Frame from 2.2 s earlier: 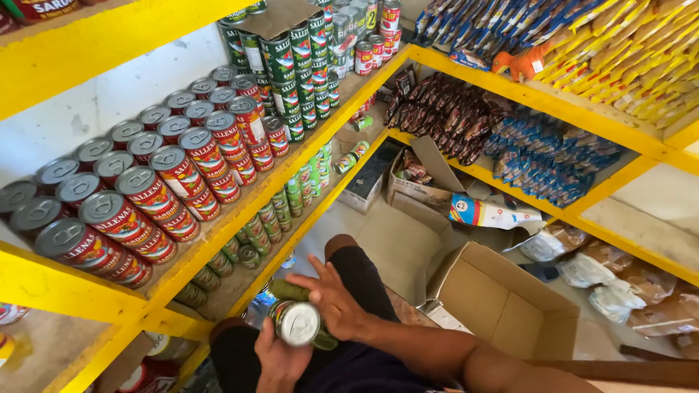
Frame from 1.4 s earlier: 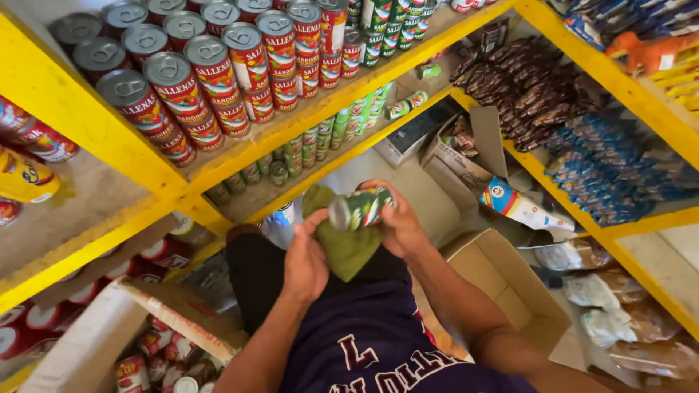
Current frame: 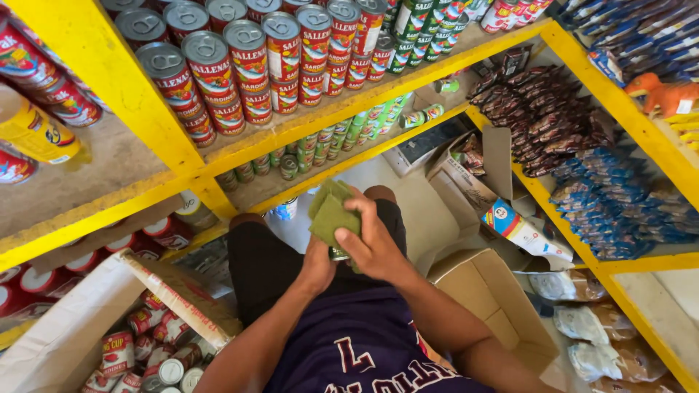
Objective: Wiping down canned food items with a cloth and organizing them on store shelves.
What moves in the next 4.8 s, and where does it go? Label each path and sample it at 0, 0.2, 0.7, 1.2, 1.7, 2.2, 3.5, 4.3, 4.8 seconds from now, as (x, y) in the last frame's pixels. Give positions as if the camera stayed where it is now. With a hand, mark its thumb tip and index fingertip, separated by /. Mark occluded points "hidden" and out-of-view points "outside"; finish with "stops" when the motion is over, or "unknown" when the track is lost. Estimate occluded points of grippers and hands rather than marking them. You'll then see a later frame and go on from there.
green sardine can: (339, 249) (333, 247) (321, 244) (316, 246) (314, 232) (303, 224) (295, 206) (366, 225) (358, 266)
olive green cloth: (334, 214) (333, 210) (329, 216) (328, 222) (360, 217) (347, 221) (389, 203) (395, 186) (383, 233)
left hand: (326, 224)/(336, 209) (311, 223)/(333, 212) (299, 217)/(328, 209) (292, 218)/(328, 208) (299, 228)/(321, 209) (283, 229)/(319, 195) (276, 198)/(317, 181) (376, 242)/(373, 220) (368, 286)/(362, 267)
right hand: (336, 230)/(343, 202) (336, 224)/(340, 188) (332, 229)/(343, 191) (333, 230)/(358, 224) (383, 213)/(388, 210) (372, 231)/(381, 193) (414, 194)/(406, 181) (423, 200)/(413, 195) (414, 259)/(405, 256)

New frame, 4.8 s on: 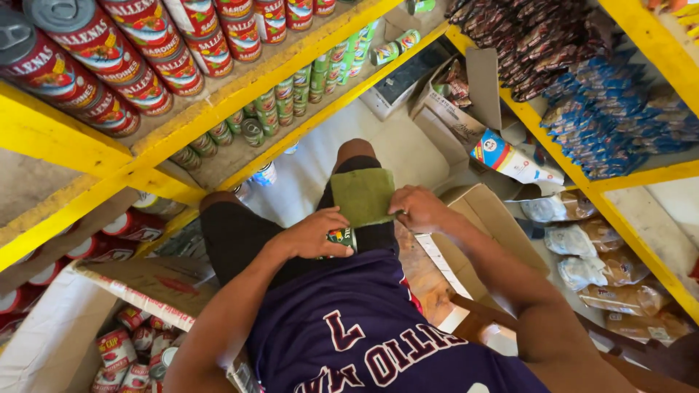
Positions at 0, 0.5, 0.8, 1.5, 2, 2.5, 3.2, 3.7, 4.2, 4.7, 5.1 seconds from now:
green sardine can: (340, 237) (302, 202) (303, 200) (325, 171) (325, 165) (318, 196) (327, 201) (321, 199) (326, 201) (331, 170) (339, 160)
olive green cloth: (363, 196) (365, 199) (359, 186) (356, 187) (352, 179) (353, 175) (359, 181) (359, 180) (359, 180) (358, 183) (364, 179)
left hand: (352, 257)/(344, 237) (294, 179)/(313, 189) (294, 179)/(310, 186) (322, 147)/(331, 160) (323, 146)/(327, 156) (324, 176)/(328, 187) (333, 182)/(335, 194) (324, 180)/(327, 194) (325, 179)/(336, 190) (333, 147)/(337, 160) (345, 141)/(345, 154)
right hand: (399, 217)/(390, 215) (337, 243)/(338, 216) (360, 211)/(353, 199) (374, 164)/(375, 154) (359, 168)/(379, 141) (370, 201)/(368, 196) (370, 210)/(366, 198) (372, 211)/(368, 205) (374, 209)/(373, 213) (373, 177)/(378, 177) (379, 163)/(384, 152)

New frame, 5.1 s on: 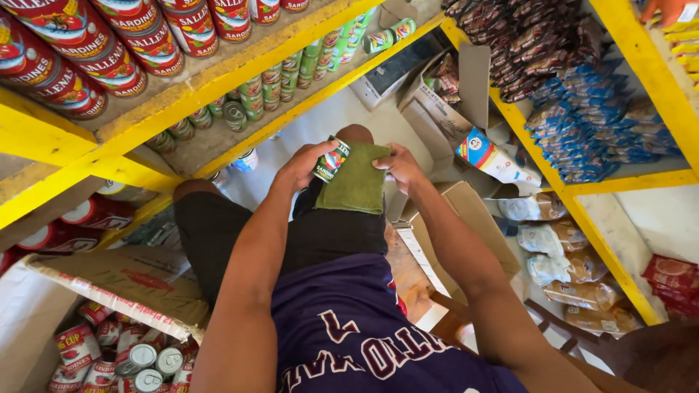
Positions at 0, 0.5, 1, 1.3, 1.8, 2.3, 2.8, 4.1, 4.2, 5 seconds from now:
green sardine can: (331, 159) (326, 178) (300, 204) (337, 187) (331, 194) (297, 167) (315, 155) (314, 160) (314, 162) (321, 186)
olive green cloth: (355, 180) (355, 189) (354, 200) (349, 207) (361, 199) (371, 176) (327, 179) (311, 184) (309, 183) (311, 162)
left hand: (338, 140)/(337, 153) (335, 169)/(334, 176) (304, 189)/(311, 194) (335, 162)/(347, 171) (325, 173)/(335, 180) (285, 146)/(303, 156) (301, 152)/(318, 152) (308, 161)/(331, 165) (308, 160)/(329, 164) (308, 158)/(323, 165)
right hand: (371, 165)/(377, 153) (384, 182)/(383, 175) (384, 221)/(378, 216) (366, 205)/(360, 184) (372, 186)/(382, 187) (390, 175)/(401, 158) (345, 160)/(376, 132) (303, 216)/(306, 176) (305, 207)/(306, 173) (318, 167)/(328, 162)

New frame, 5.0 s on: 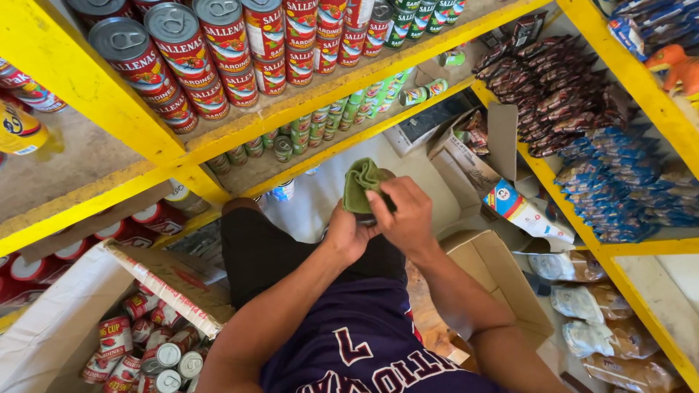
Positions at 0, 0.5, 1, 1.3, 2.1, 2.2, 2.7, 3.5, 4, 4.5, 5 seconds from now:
green sardine can: (365, 210) (368, 206) (371, 189) (373, 197) (371, 199) (372, 198) (371, 181) (371, 182) (368, 174) (405, 196) (388, 185)
olive green cloth: (364, 186) (366, 182) (408, 160) (392, 172) (379, 188) (380, 190) (379, 192) (382, 189) (376, 188) (387, 220) (389, 214)
left hand: (355, 183)/(368, 190) (362, 185)/(360, 182) (365, 184)/(368, 182) (374, 206)/(377, 177) (341, 168)/(361, 178) (342, 170)/(364, 181) (341, 184)/(359, 174) (327, 192)/(364, 175) (356, 191)/(350, 160) (335, 215)/(400, 178) (367, 208)/(370, 171)
right hand: (369, 191)/(378, 187) (373, 209)/(368, 179) (412, 164)/(418, 157) (386, 197)/(375, 190) (422, 178)/(417, 178) (425, 178)/(418, 178) (420, 194)/(432, 150) (408, 171)/(410, 172) (404, 177)/(421, 174) (381, 237)/(421, 162) (382, 227)/(415, 155)

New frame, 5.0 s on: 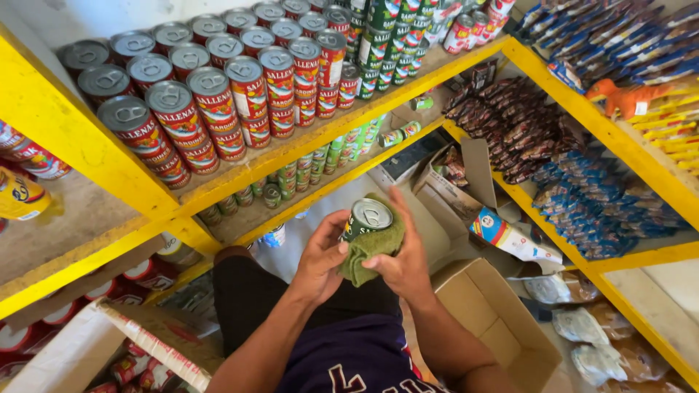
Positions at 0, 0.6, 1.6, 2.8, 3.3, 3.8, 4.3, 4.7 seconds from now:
green sardine can: (367, 225) (377, 252) (384, 268) (383, 240) (372, 236) (374, 245) (381, 246) (384, 241)
olive green cloth: (369, 251) (394, 268) (408, 280) (385, 266) (388, 263) (385, 262) (389, 266) (398, 250)
left hand: (349, 247)/(350, 213) (351, 249)/(365, 242) (364, 243)/(376, 281) (366, 259)/(367, 229) (363, 259)/(354, 235) (374, 273)/(343, 239) (359, 258)/(370, 234) (355, 250)/(380, 249)
right hand: (362, 263)/(389, 196) (376, 296)/(387, 206) (382, 306)/(391, 231) (398, 265)/(387, 205) (390, 282)/(395, 198) (384, 269)/(396, 203) (394, 275)/(386, 206) (399, 263)/(388, 197)

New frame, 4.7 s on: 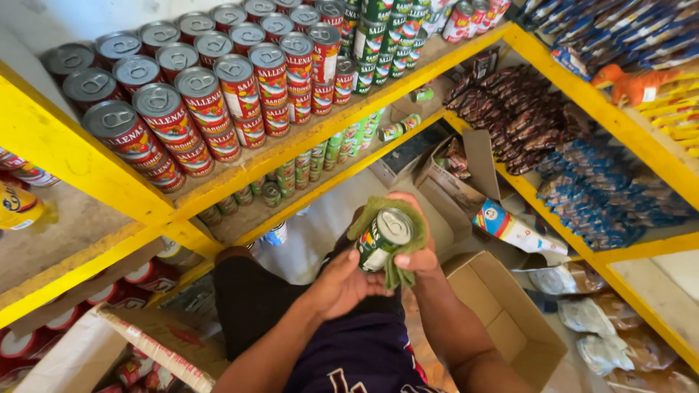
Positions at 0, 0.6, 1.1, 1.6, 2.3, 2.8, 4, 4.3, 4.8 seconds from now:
green sardine can: (382, 240) (378, 231) (357, 272) (342, 257) (319, 248) (363, 260) (355, 263) (356, 276) (355, 268)
olive green cloth: (396, 249) (397, 239) (379, 279) (377, 261) (405, 249) (383, 260) (380, 268) (371, 269) (370, 261)
left hand: (354, 250)/(379, 248) (348, 248)/(353, 239) (353, 284)/(345, 249) (350, 269)/(327, 239) (293, 238)/(318, 235) (340, 257)/(350, 257) (351, 273)/(338, 248) (326, 248)/(351, 260) (321, 248)/(340, 249)
right hand: (397, 262)/(386, 196) (395, 241)/(388, 189) (373, 276)/(343, 250) (381, 270)/(355, 232) (465, 238)/(391, 215) (398, 288)/(382, 217) (368, 264)/(367, 231) (354, 288)/(360, 251) (352, 283)/(361, 244)

